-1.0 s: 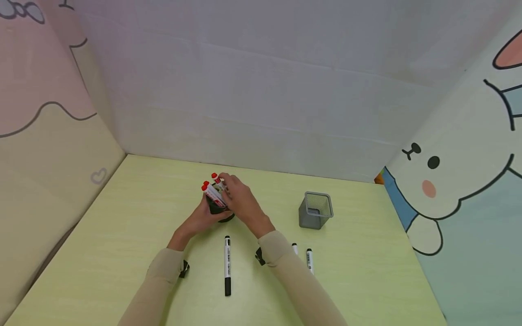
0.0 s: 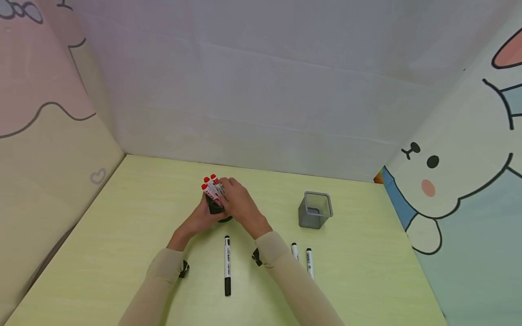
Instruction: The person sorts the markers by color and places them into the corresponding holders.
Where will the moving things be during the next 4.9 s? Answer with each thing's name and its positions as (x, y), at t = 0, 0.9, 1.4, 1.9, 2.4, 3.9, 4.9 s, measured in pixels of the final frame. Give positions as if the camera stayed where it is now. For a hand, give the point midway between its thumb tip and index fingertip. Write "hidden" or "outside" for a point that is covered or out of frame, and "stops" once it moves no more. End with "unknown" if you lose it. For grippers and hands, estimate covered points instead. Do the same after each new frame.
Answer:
left hand: (222, 197) (224, 197) (212, 202) (204, 210) (202, 217) (221, 240) (225, 248)
right hand: (218, 189) (224, 190) (230, 189) (243, 191) (262, 193) (311, 197) (320, 206)

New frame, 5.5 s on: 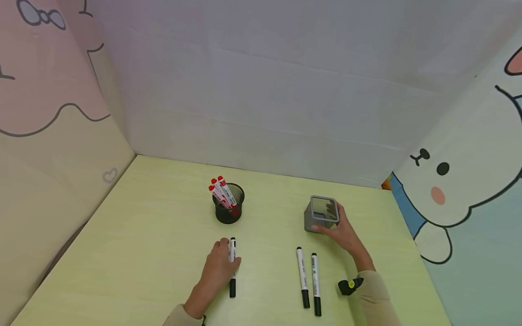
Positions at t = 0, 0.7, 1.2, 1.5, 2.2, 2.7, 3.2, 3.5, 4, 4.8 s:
white marker with black cap: (233, 267) (233, 267) (233, 267) (236, 264) (248, 251) (258, 242) (269, 232) (275, 227) (285, 218) (304, 199)
left hand: (233, 251) (232, 251) (233, 250) (236, 249) (246, 238) (255, 230) (267, 220) (273, 215) (283, 207) (303, 189)

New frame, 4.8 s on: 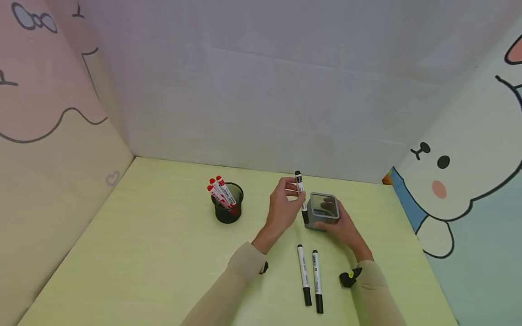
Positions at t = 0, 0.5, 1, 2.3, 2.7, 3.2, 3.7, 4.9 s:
white marker with black cap: (302, 197) (313, 186) (316, 192) (318, 202) stops
left hand: (300, 187) (310, 177) (314, 183) (315, 199) (312, 199) (309, 196) (305, 201) (294, 220)

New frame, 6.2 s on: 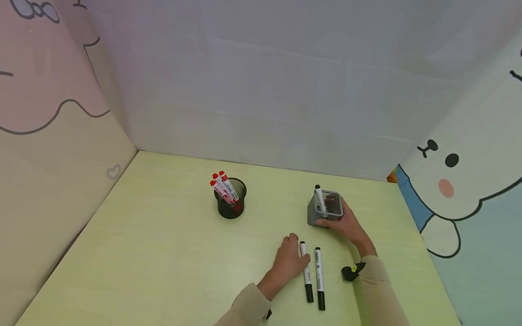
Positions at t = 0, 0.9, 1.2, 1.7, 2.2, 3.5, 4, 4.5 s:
white marker with black cap: (306, 271) (305, 270) (305, 270) (307, 263) (311, 254) (312, 220) (315, 203) (319, 192)
left hand: (302, 248) (303, 256) (305, 258) (306, 248) (308, 239) (308, 206) (312, 191) (317, 181)

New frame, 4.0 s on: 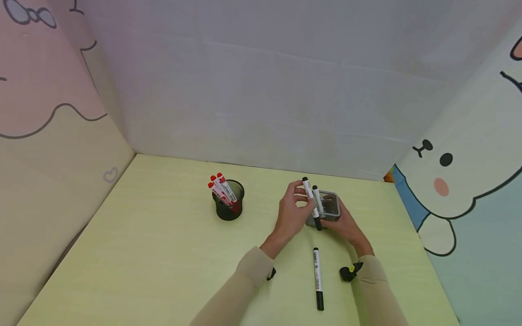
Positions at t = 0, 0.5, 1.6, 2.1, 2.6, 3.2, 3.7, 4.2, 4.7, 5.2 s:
white marker with black cap: (312, 204) (316, 192) (320, 195) (319, 196) (319, 198) stops
left hand: (309, 191) (314, 181) (319, 186) (319, 191) (319, 196) (313, 194) (308, 196) (306, 202) (309, 214) (311, 226)

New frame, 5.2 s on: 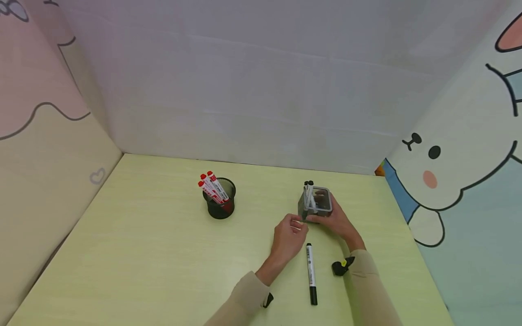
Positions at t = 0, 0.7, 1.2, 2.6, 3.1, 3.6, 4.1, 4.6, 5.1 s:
white marker with black cap: (312, 273) (312, 273) (312, 273) (311, 272) (310, 269) (310, 262) (310, 257) (310, 246) (312, 239)
left hand: (302, 223) (309, 240) (312, 249) (309, 252) (309, 250) (309, 243) (307, 236) (306, 227) (305, 217)

